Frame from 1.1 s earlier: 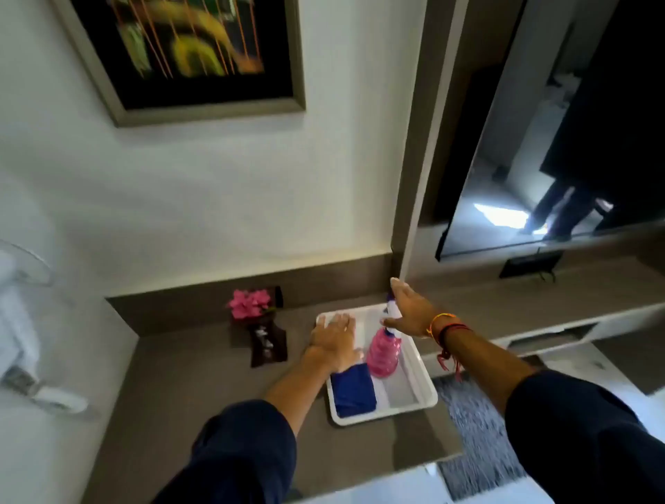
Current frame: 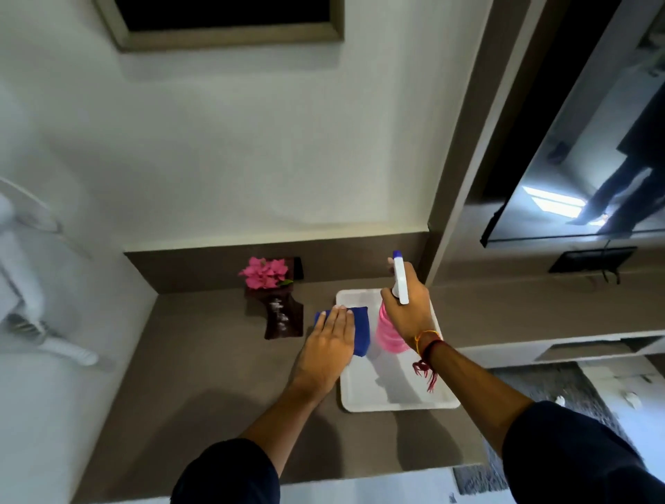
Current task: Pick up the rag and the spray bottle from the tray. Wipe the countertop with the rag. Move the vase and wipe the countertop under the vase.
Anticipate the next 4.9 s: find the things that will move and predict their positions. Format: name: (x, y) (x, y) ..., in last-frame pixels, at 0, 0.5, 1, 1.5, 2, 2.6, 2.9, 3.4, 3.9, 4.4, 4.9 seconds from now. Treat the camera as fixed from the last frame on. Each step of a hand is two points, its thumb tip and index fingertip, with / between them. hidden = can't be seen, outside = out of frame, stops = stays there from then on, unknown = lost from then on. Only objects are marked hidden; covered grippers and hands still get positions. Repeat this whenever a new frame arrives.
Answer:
blue rag: (349, 329) (243, 382) (273, 374) (324, 361) (322, 353) (254, 368) (242, 369) (224, 331) (267, 312) (254, 342) (254, 331)
pink spray bottle: (394, 321) (305, 438) (339, 396) (407, 343) (404, 349) stops
left hand: (332, 349)/(344, 310) (237, 404)/(239, 364) (268, 389)/(271, 354) (310, 382)/(319, 343) (309, 367)/(314, 337) (250, 380)/(252, 342) (242, 379)/(243, 345) (235, 343)/(225, 332) (295, 328)/(268, 319) (274, 344)/(263, 330) (268, 335)/(250, 327)
right hand: (384, 286)/(392, 268) (278, 369)/(278, 375) (326, 332)/(326, 327) (403, 305)/(410, 294) (412, 364)/(420, 275) (279, 287)/(291, 251) (276, 285)/(280, 247) (265, 300)/(292, 272) stops

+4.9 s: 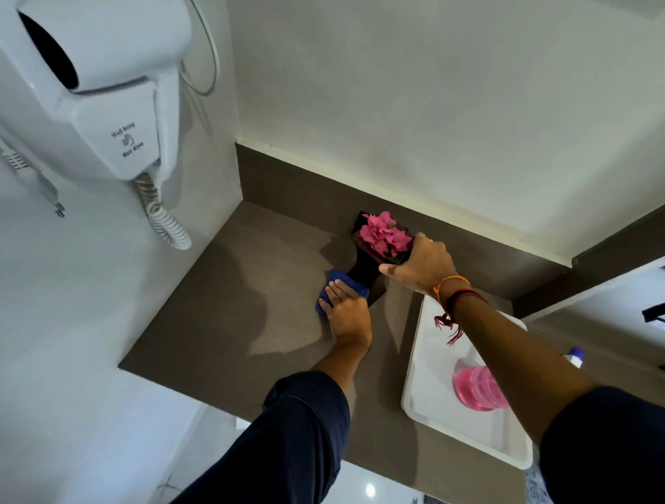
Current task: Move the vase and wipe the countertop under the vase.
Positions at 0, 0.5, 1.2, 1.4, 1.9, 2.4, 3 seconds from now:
blue rag: (342, 291) (348, 313) (355, 275) (338, 288) (364, 283) (346, 318) (448, 383)
dark vase with pink flowers: (374, 260) (372, 261) (375, 265) (374, 267) (378, 260) (372, 267) (386, 277)
left hand: (349, 300)/(333, 282) (352, 328)/(352, 302) (353, 293)/(348, 260) (335, 299)/(339, 272) (369, 309)/(358, 276) (350, 329)/(362, 313) (471, 389)/(459, 342)
right hand: (379, 268)/(411, 248) (382, 268)/(412, 248) (394, 274)/(406, 241) (394, 273)/(407, 240) (394, 272)/(410, 243) (391, 273)/(412, 236) (467, 377)/(456, 372)

